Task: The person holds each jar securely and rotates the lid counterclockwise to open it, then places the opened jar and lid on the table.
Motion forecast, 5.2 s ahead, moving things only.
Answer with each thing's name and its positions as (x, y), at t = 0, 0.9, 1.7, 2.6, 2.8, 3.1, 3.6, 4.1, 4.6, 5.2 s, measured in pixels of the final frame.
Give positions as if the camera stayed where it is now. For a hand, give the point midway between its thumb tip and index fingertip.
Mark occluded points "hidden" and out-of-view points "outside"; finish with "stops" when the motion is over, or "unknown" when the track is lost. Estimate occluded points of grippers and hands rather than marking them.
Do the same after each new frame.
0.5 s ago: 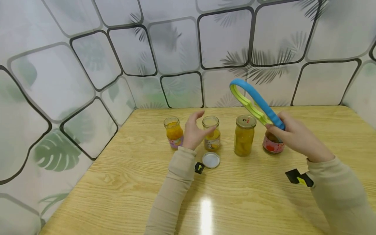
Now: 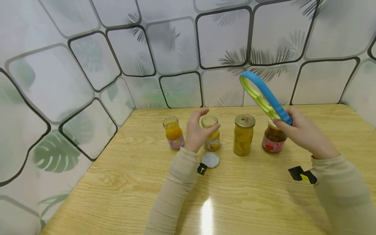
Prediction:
blue and green jar opener: (266, 98) (276, 96) (280, 95) (279, 96) (279, 96) (280, 96) (282, 94) (278, 96) (269, 107) (257, 119)
left hand: (214, 117) (236, 125) (241, 127) (243, 130) (244, 132) (245, 134) (243, 136) (245, 136) (247, 133) (246, 131)
right hand: (277, 119) (289, 118) (292, 116) (293, 117) (293, 117) (293, 116) (294, 113) (290, 112) (285, 120) (277, 128)

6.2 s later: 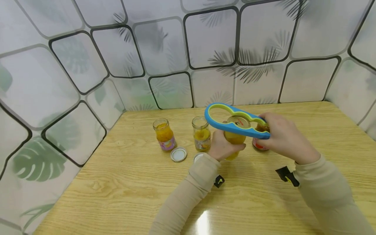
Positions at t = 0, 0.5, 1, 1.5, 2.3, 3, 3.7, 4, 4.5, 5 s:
blue and green jar opener: (238, 121) (238, 124) (238, 125) (237, 125) (238, 126) (238, 127) (241, 132) (242, 133) (243, 134) (244, 129)
tall glass jar of yellow fruit: (234, 139) (236, 141) (237, 142) (237, 142) (238, 143) (238, 145) (241, 151) stops
gold metal jar lid: (238, 122) (241, 124) (242, 125) (241, 125) (241, 126) (241, 128) (245, 132) (246, 134) (247, 134) (247, 129)
left hand: (240, 134) (242, 135) (243, 136) (243, 136) (245, 137) (245, 141) (249, 149) (249, 151) stops
right hand: (255, 130) (256, 131) (258, 136) (260, 136) (260, 137) (261, 137) (264, 139) (264, 141) (266, 140) (270, 137)

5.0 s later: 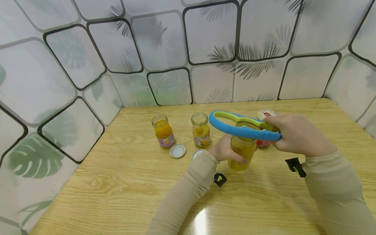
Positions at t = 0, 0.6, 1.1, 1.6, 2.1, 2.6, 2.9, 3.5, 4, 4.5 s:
blue and green jar opener: (244, 127) (249, 119) stops
tall glass jar of yellow fruit: (243, 149) (241, 145) (241, 145) (242, 145) (240, 143) (237, 142) stops
left hand: (252, 148) (249, 144) (249, 144) (250, 144) (248, 141) (244, 139) (244, 138) (243, 139) (242, 138) (240, 137)

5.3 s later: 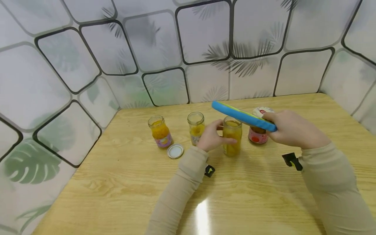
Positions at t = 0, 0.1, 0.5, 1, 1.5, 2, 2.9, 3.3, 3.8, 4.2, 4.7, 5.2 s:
blue and green jar opener: (244, 116) (245, 115) (247, 113) (252, 105) (259, 111) (244, 133) (235, 156) stops
tall glass jar of yellow fruit: (232, 137) (232, 135) (234, 131) (234, 128) stops
gold metal jar lid: hidden hidden hidden (254, 112) (257, 110) (240, 129) (230, 152) (229, 152) (229, 154) (230, 155) (228, 155) (233, 156)
left hand: (233, 132) (232, 131) (232, 126) (231, 123) (228, 131) (223, 133) (216, 136) stops
right hand: (268, 129) (269, 129) (270, 126) (269, 125) (256, 132) (251, 151) (248, 164) (248, 163) (249, 165) (249, 166) (248, 164) (246, 164)

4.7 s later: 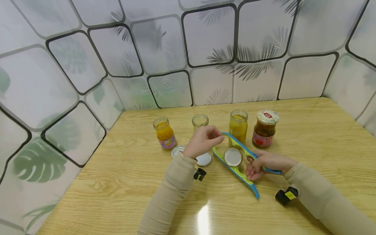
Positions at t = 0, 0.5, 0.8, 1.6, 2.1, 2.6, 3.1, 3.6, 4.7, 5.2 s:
blue and green jar opener: (239, 161) (239, 160) (239, 161) (250, 134) (266, 119) (278, 113) (297, 106) (315, 103) (319, 100) (318, 100)
left hand: (223, 138) (223, 139) (223, 138) (221, 137) (222, 138) (223, 138) (223, 138) (224, 139) (263, 135) (267, 122)
right hand: (252, 167) (250, 167) (250, 167) (259, 147) (271, 129) (283, 125) (296, 117) (310, 111) (315, 111) (314, 112)

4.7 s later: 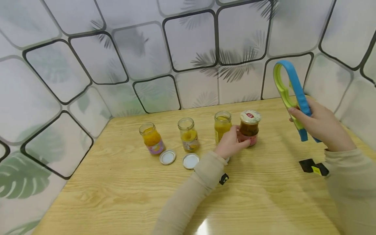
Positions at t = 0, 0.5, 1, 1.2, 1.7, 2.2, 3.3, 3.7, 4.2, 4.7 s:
blue and green jar opener: (293, 99) (293, 99) (292, 96) (290, 96) (283, 102) (249, 117) (232, 148) stops
jam jar with pink label and white lid: (249, 128) (250, 128) (252, 132) (252, 139) (238, 158) (221, 159) (217, 160) stops
left hand: (246, 134) (250, 122) (252, 127) (252, 135) (239, 153) (221, 154) (220, 155) (220, 155) (221, 155) (225, 156)
right hand: (290, 109) (290, 110) (289, 109) (291, 107) (283, 110) (260, 127) (249, 149) stops

